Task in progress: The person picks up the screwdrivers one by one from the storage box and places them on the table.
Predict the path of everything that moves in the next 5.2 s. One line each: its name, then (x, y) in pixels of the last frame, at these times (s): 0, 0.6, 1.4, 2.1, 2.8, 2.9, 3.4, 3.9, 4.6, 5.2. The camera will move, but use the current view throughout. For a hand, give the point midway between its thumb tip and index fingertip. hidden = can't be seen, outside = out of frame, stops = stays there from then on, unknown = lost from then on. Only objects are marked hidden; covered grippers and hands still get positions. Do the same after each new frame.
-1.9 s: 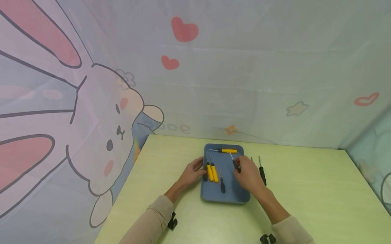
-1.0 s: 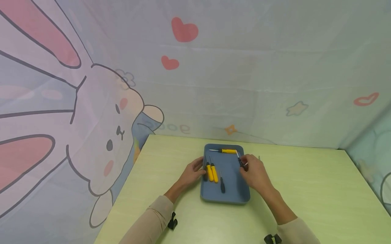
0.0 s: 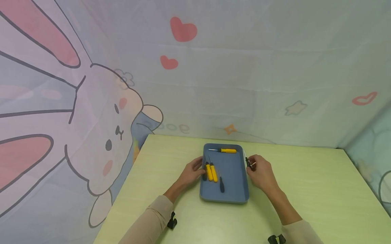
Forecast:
small black screwdriver: (249, 163) (252, 163) (257, 162) (261, 162) (264, 164) (265, 164) (266, 166) (268, 170) stops
right hand: (244, 161) (248, 161) (252, 162) (256, 162) (259, 163) (259, 163) (261, 165) (264, 169) stops

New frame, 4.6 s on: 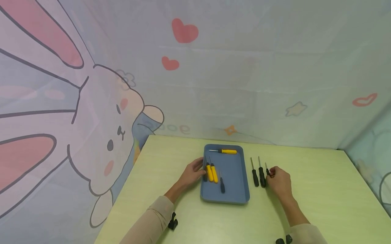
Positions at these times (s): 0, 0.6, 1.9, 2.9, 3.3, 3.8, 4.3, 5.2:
right hand: (264, 171) (263, 171) (252, 161) (239, 164) (236, 165) (233, 167) (228, 170) (220, 176)

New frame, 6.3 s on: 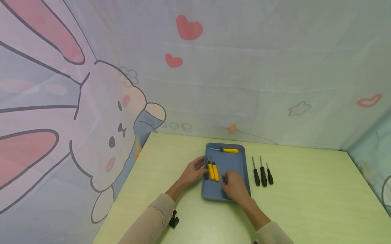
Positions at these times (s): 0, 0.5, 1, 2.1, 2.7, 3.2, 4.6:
small black screwdriver: (224, 179) (225, 175) (229, 173) (241, 169) (248, 165) (254, 165) (271, 167)
right hand: (221, 179) (223, 175) (226, 172) (238, 168) (245, 165) (251, 163) (266, 165)

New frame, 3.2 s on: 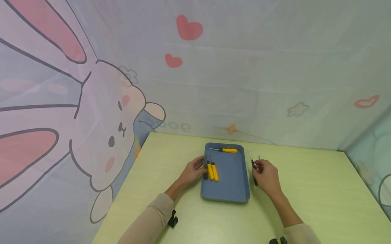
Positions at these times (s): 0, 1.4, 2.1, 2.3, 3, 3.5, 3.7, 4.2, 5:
small black screwdriver: (254, 165) (270, 166) (277, 170) (277, 172) (277, 175) (275, 170) stops
right hand: (250, 163) (265, 165) (271, 170) (271, 171) (272, 174) (268, 165) (263, 161) (253, 154) (234, 148)

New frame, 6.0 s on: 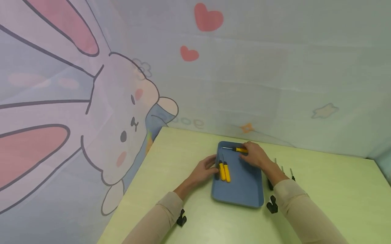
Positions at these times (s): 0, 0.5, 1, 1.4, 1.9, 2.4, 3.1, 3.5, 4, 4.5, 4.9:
yellow-handled screwdriver: (239, 150) (239, 152) (240, 154) (241, 155) (247, 157) (255, 158) (263, 159) (270, 159) (279, 159) (290, 163) (298, 165)
right hand: (237, 149) (238, 151) (238, 154) (239, 155) (246, 158) (251, 159) (259, 160) (265, 160) (273, 160) (283, 164) (290, 166)

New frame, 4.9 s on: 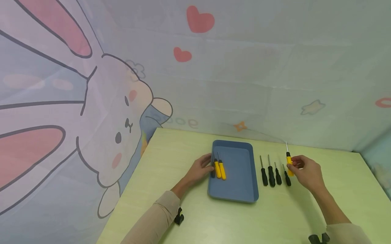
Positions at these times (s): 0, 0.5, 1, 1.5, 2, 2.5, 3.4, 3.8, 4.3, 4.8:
yellow-handled screwdriver: (289, 159) (294, 162) (294, 167) (296, 173) stops
right hand: (282, 160) (286, 163) (288, 168) (290, 173) (289, 174) (288, 175) (280, 166) (270, 164) (259, 161) (250, 160)

